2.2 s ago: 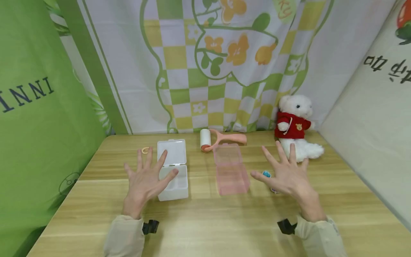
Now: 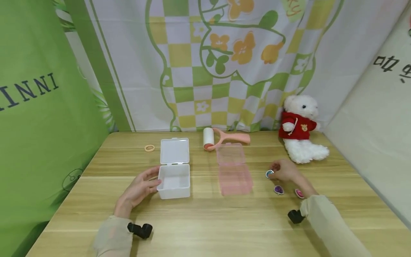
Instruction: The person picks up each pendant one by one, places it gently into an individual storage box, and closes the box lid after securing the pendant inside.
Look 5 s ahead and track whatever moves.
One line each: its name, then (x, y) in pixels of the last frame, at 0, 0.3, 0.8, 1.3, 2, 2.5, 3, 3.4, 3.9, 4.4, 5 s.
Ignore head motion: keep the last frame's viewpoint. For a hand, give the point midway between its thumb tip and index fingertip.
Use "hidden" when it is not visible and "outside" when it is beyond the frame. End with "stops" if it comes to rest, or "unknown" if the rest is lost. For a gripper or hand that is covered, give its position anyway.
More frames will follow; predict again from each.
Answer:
blue gem pendant: (270, 173) (270, 172) (258, 165) (231, 162) (178, 170) (168, 184) (169, 185) hidden hidden hidden hidden
right hand: (271, 173) (272, 170) (261, 162) (233, 158) (180, 168) (172, 181) (177, 184) (176, 184) (171, 171) (209, 153) (247, 160)

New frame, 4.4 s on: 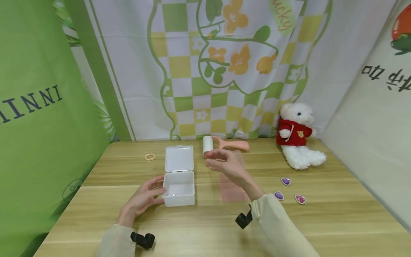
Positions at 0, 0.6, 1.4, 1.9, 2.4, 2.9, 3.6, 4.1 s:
purple gem pendant: (286, 181) (286, 181) (286, 181) (285, 180) (287, 182) (281, 175) (250, 166) (221, 166)
right hand: (209, 159) (246, 165) (289, 173) (286, 180) (287, 181) (281, 172) (252, 163) (223, 163)

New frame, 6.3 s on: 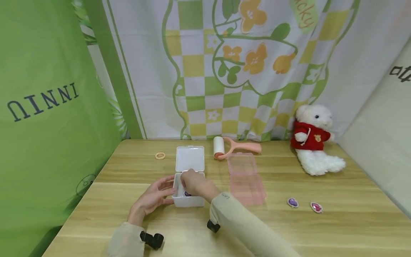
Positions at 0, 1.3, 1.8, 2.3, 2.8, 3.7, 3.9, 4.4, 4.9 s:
pink gem pendant: (317, 207) (317, 207) (317, 207) (317, 207) (317, 207) (323, 203) (318, 197) (294, 184) (270, 169)
left hand: (180, 182) (236, 175) (240, 182) (243, 186) stops
right hand: (191, 187) (259, 168) (299, 186) (330, 197) (320, 200) (320, 202) (316, 194) (294, 179) (272, 166)

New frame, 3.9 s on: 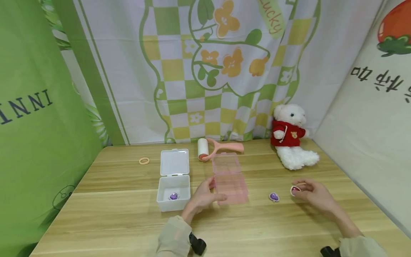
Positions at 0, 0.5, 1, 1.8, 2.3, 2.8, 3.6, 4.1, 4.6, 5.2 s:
pink gem pendant: (295, 191) (273, 179) (250, 167) (223, 180) (221, 188) (221, 191) stops
right hand: (293, 188) (273, 175) (252, 163) (224, 176) (223, 185) (223, 189) (224, 189) (232, 175) (253, 175) (276, 184)

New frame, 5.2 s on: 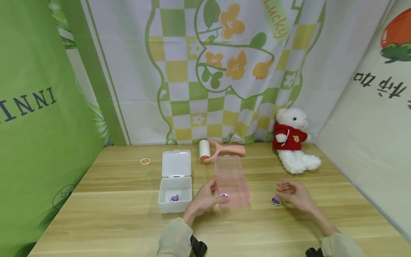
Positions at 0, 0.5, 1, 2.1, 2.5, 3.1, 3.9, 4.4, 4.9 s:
purple gem pendant: (275, 201) (274, 200) (276, 201) (256, 178) (239, 176) (231, 188) (233, 195) stops
right hand: (278, 188) (276, 196) (277, 198) (258, 174) (240, 173) (232, 186) (235, 193) (223, 180) (199, 167)

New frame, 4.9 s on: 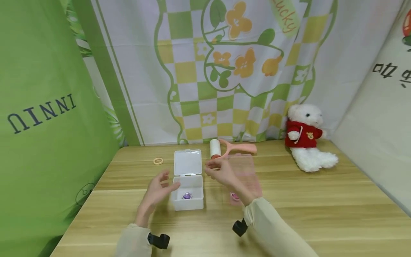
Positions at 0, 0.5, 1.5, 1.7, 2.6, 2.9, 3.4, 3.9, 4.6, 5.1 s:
left hand: (179, 176) (183, 188) (183, 186) (182, 184) (183, 184) (183, 185) (182, 173) (232, 177) (236, 186) (236, 185)
right hand: (209, 166) (204, 164) (205, 168) (205, 170) (204, 183) (204, 183) (225, 164) (260, 154) (259, 165) (256, 164)

